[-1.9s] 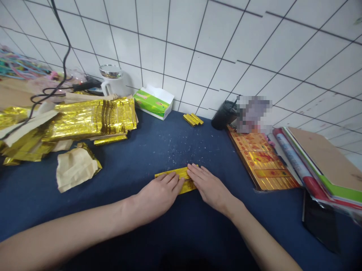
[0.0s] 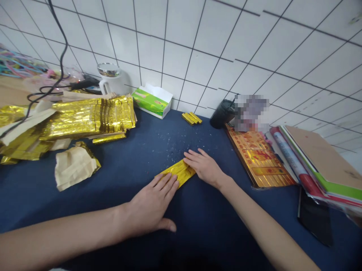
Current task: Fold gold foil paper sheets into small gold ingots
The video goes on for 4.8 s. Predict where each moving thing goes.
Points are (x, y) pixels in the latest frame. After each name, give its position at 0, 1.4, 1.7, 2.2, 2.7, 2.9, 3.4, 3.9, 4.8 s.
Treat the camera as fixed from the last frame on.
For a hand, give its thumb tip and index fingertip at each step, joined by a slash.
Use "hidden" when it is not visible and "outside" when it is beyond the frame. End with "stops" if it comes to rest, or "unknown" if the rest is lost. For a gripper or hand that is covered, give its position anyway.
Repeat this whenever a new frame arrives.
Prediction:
left hand: (175, 232)/(178, 185) (176, 225)/(179, 183) (176, 225)/(180, 183) (176, 226)/(180, 185) (175, 226)/(179, 184) (173, 226)/(179, 185) (172, 226)/(179, 184) (171, 226)/(180, 185) (178, 234)/(182, 191)
right hand: (193, 166)/(183, 162) (194, 164)/(195, 163) (195, 164)/(197, 167) (194, 163)/(198, 167) (194, 162)/(197, 167) (194, 162)/(198, 167) (182, 195)/(177, 177) (180, 201)/(184, 173) (184, 189)/(177, 171)

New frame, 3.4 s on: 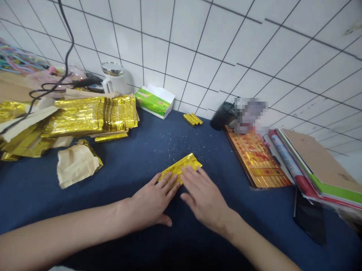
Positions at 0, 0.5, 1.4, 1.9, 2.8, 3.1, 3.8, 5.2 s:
left hand: (173, 225)/(180, 184) (173, 224)/(181, 185) (180, 232)/(183, 191) (177, 241)/(184, 187) (174, 235)/(182, 185) (173, 233)/(183, 187) (172, 235)/(180, 188) (168, 233)/(181, 187)
right hand: (184, 194)/(179, 176) (181, 200)/(186, 173) (185, 188)/(178, 171) (185, 188)/(178, 171) unknown

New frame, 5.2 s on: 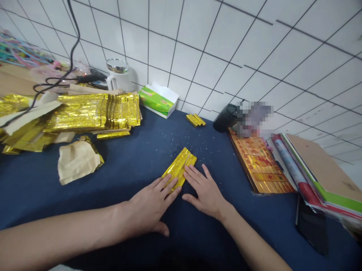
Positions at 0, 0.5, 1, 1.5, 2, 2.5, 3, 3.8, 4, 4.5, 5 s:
folded gold foil sheet: (179, 169) (178, 169) (180, 175) (180, 174) (180, 174) (180, 174) (179, 174) (179, 174) (179, 174) (178, 176) (176, 177)
left hand: (167, 235)/(181, 189) (169, 235)/(181, 187) (172, 197)/(180, 201) (169, 196)/(181, 198) (168, 195)/(184, 190) (168, 195)/(182, 192) (168, 195)/(179, 194) (168, 195)/(179, 194) (168, 195)/(178, 194) (168, 202)/(180, 193) (157, 244)/(172, 199)
right hand: (183, 197)/(182, 174) (185, 190)/(183, 170) (182, 193)/(183, 173) (181, 195)/(182, 172) (181, 195)/(182, 172) (180, 195)/(181, 171) (181, 194)/(180, 171) (184, 185)/(184, 160) (175, 191)/(173, 164) unknown

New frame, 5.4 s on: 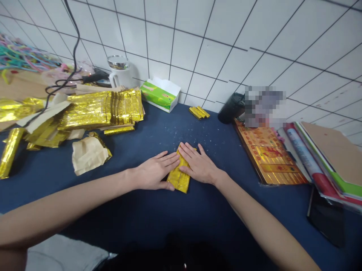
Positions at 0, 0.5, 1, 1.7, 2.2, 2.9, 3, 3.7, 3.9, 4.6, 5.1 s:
left hand: (176, 191)/(183, 162) (175, 231)/(187, 187) (172, 238)/(189, 189) (171, 238)/(189, 190) (185, 226)/(194, 183) (168, 256)/(191, 200) (172, 254)/(192, 197) (172, 234)/(189, 184) (172, 234)/(191, 184) (181, 199)/(191, 186) (186, 169)/(189, 173)

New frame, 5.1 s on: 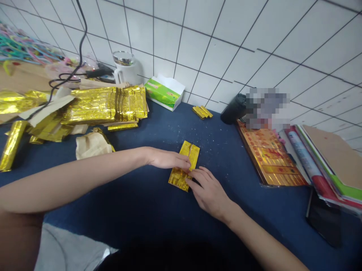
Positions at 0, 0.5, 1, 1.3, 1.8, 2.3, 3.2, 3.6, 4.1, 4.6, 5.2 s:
folded gold foil sheet: (184, 166) (184, 164) (187, 159) (188, 160) (186, 166) (187, 164) stops
left hand: (191, 167)/(193, 172) (195, 165)/(194, 172) (178, 174)/(194, 171) (179, 176)/(194, 172) (176, 187)/(180, 187) (180, 183)/(183, 185) (179, 173)/(179, 172) (178, 173)/(179, 172) (177, 173)/(180, 169) (178, 173)/(180, 165) (178, 175)/(182, 174)
right hand: (195, 188)/(185, 183) (191, 186)/(184, 185) (193, 180)/(189, 175) (192, 183)/(187, 182) (193, 185)/(188, 185) (195, 182)/(190, 181) (196, 178)/(191, 168) (196, 178)/(191, 168) (196, 178)/(191, 169) (196, 179)/(191, 169) (196, 182)/(189, 176)

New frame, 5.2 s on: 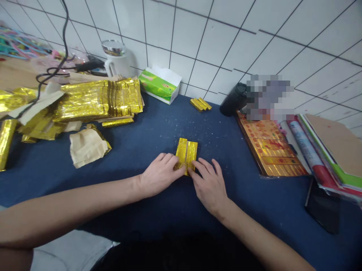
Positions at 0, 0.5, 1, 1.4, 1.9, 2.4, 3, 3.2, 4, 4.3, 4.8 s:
folded gold foil sheet: (186, 157) (186, 157) (194, 170) (196, 170) (194, 171) (193, 171) (194, 171) (193, 171) (182, 174) stops
left hand: (176, 169)/(180, 169) (179, 197)/(186, 173) (179, 188)/(181, 170) (183, 203)/(182, 169) (177, 212)/(184, 170) unknown
right hand: (195, 176)/(187, 169) (185, 198)/(189, 170) (172, 222)/(177, 182) (174, 226)/(176, 181) (183, 224)/(179, 185) (185, 200)/(187, 166) (176, 199)/(177, 166) (176, 195)/(176, 164) (185, 186)/(186, 164) (191, 179)/(187, 165) (192, 181)/(189, 166)

